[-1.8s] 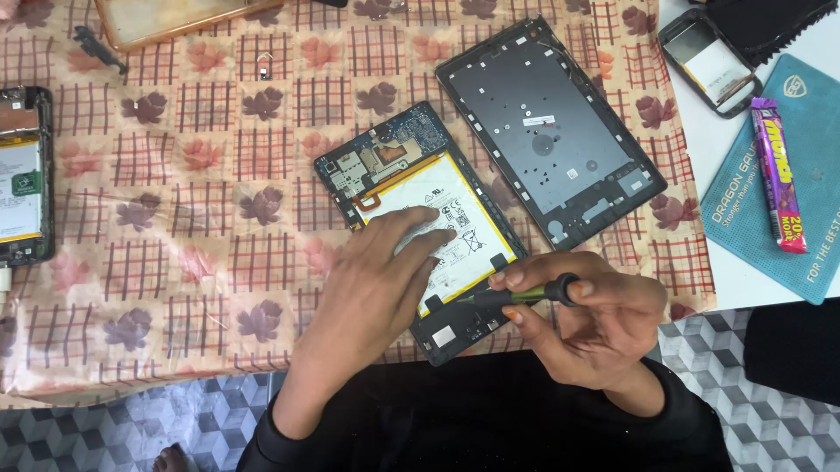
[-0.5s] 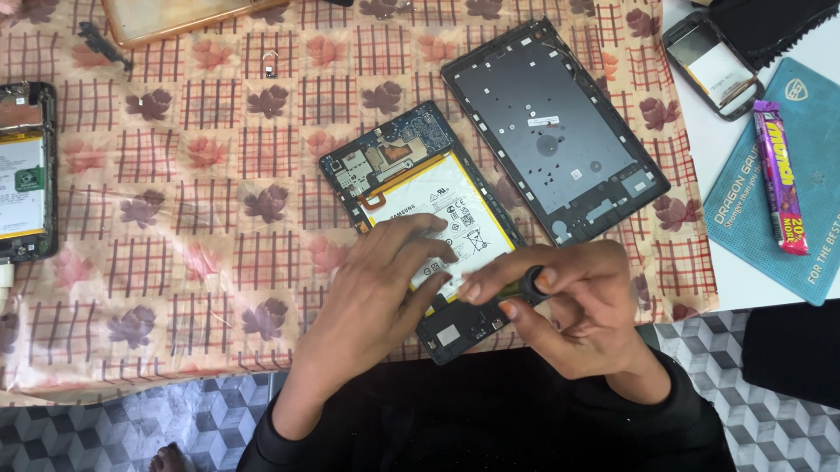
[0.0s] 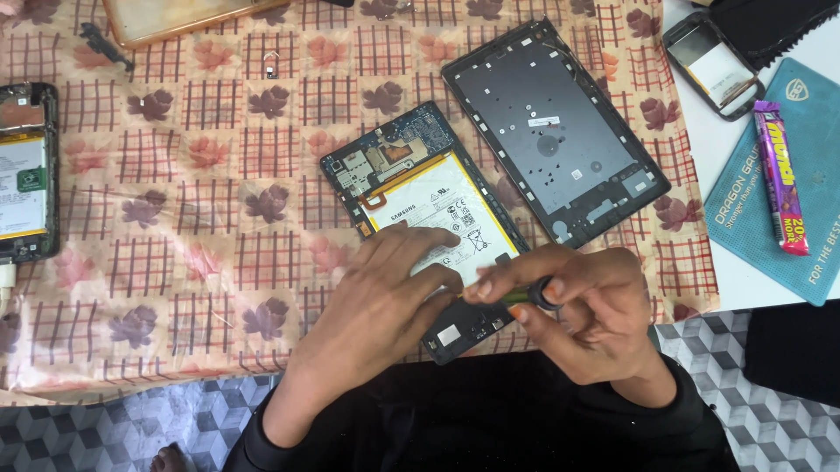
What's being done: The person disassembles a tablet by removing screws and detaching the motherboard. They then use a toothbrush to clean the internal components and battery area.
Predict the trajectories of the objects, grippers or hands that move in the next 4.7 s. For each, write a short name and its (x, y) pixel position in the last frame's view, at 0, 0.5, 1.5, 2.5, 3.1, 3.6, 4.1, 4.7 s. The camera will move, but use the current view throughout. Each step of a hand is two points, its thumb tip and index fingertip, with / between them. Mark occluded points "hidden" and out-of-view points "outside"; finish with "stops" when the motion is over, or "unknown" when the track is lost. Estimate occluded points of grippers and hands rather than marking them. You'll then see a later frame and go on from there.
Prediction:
opened tablet with white battery: (429, 232) (430, 232) (434, 231) (431, 232) (382, 248) (377, 252) (392, 254) (397, 255)
green and black screwdriver: (514, 296) (575, 280) (730, 252) (678, 132) (638, 72) (643, 74) (600, 117) (602, 121)
left hand: (445, 307)/(452, 288) (444, 307)/(456, 276) (515, 187)/(551, 160) (496, 346)/(484, 300) (309, 359)/(318, 340) (434, 191)/(417, 114) (459, 222)/(458, 150) (492, 196)/(495, 170)
right hand: (513, 311)/(536, 282) (578, 296)/(639, 260) (714, 259)/outside (674, 124)/(783, 108) (633, 78)/(730, 42) (637, 79)/(739, 45) (594, 118)/(685, 63) (590, 128)/(678, 74)

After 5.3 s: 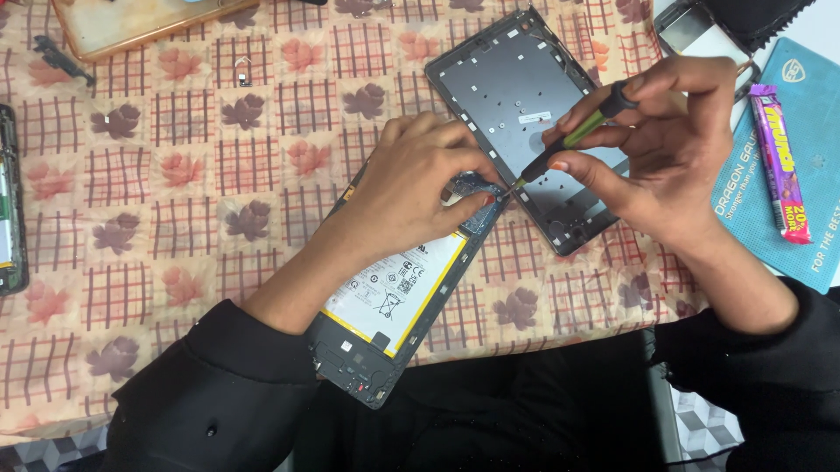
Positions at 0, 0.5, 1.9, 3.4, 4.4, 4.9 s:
opened tablet with white battery: (390, 265) (389, 265) (387, 265) (393, 262) (391, 244) (386, 252)
green and black screwdriver: (572, 138) (552, 160) (553, 179) (562, 151) stops
left hand: (486, 206)/(485, 183) (489, 205)/(487, 196) (476, 197)/(484, 189) (463, 193)/(477, 175) (492, 307)/(481, 220) (466, 190)/(482, 172)
right hand: (564, 149)/(641, 91) (522, 183)/(606, 124) (519, 198)/(601, 144) (537, 173)/(607, 123) (539, 184)/(595, 132) (538, 180)/(599, 126)

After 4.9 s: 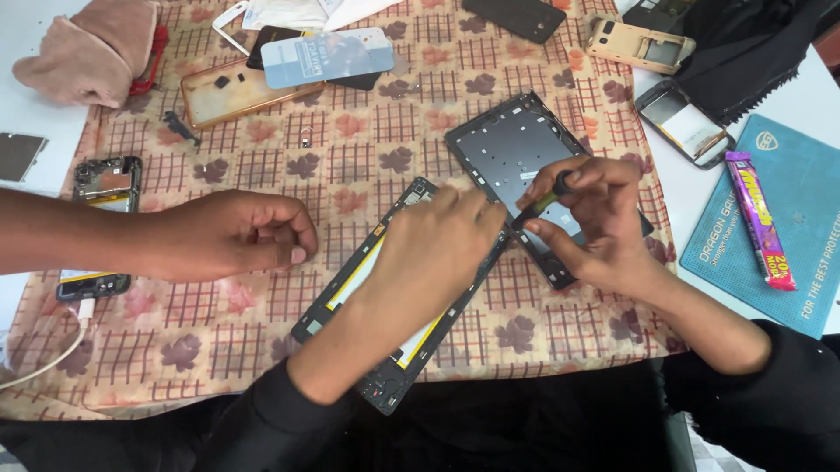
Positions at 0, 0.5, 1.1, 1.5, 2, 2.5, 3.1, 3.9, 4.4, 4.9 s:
green and black screwdriver: (542, 203) (544, 210) (549, 205) (557, 203) (574, 191) (593, 173) (621, 130) (602, 140) (598, 146) (589, 151)
left hand: (468, 236)/(482, 221) (477, 210)/(484, 195) (465, 180)/(476, 168) (503, 248)/(502, 236) (491, 235)/(508, 221) (512, 264)/(518, 247) (569, 255)/(569, 238) (563, 240)/(569, 229) (561, 243)/(566, 231) (413, 222)/(406, 209)
right hand: (531, 228)/(572, 182) (533, 231)/(575, 190) (545, 222)/(586, 184) (559, 213)/(603, 176) (575, 196)/(630, 155) (591, 180)/(657, 135) (634, 124)/(686, 89) (612, 132)/(654, 91) (608, 135)/(655, 92) (601, 137)/(639, 94)

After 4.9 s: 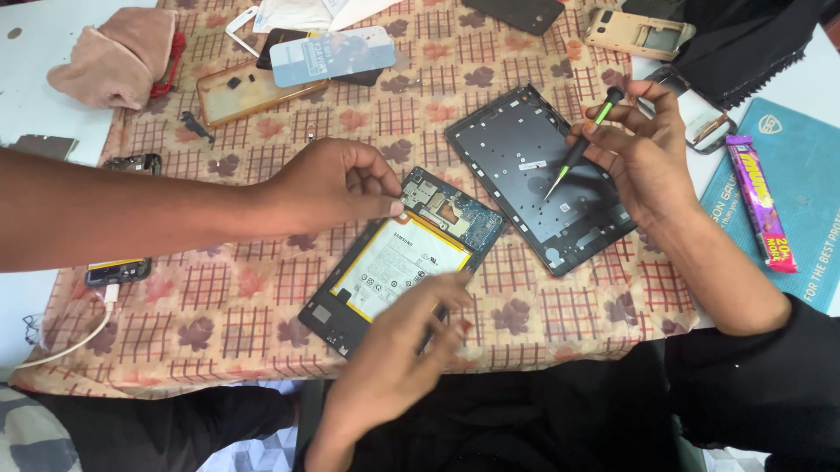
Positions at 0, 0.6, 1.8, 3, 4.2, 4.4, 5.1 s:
left hand: (405, 211)/(399, 199) (399, 195)/(392, 186) (403, 202)/(396, 192) (397, 214)/(377, 220) (403, 222)/(366, 222) (394, 221)/(358, 224) (540, 341)/(541, 319)
right hand: (593, 126)/(630, 83) (588, 133)/(619, 85) (587, 136)/(619, 86) (596, 129)/(627, 83) (586, 137)/(615, 86) stops

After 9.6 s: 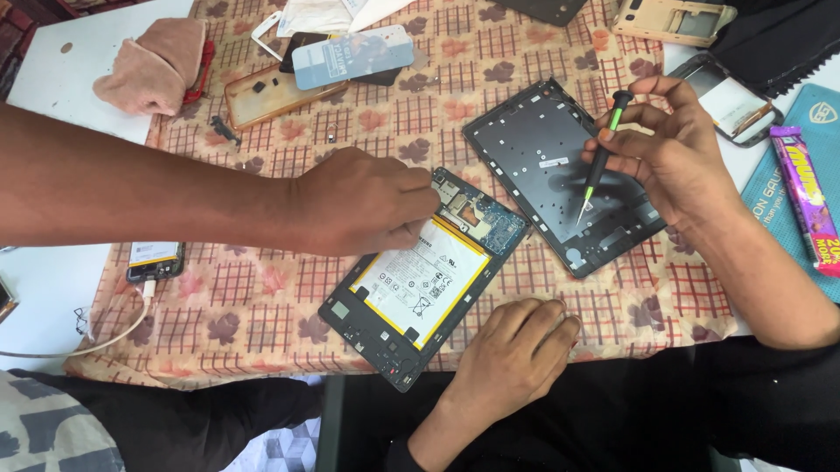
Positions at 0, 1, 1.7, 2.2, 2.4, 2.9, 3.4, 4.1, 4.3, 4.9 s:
green and black screwdriver: (601, 155) (601, 159) (601, 160) (602, 161) (602, 161) (603, 161) (608, 165) (605, 177) stops
left hand: (570, 344)/(571, 320) (569, 343)/(571, 321) (569, 345)/(571, 322) (569, 347)/(570, 323) (567, 347)/(571, 323) (569, 346)/(571, 322) (568, 347)/(570, 323) (449, 351)/(446, 318) stops
right hand: (609, 138)/(634, 86) (607, 129)/(624, 92) (606, 129)/(620, 94) (608, 129)/(623, 92) (608, 129)/(621, 93) (608, 130)/(622, 93) (612, 134)/(623, 94) (606, 137)/(603, 107) (599, 138)/(595, 111) (600, 139)/(595, 114)

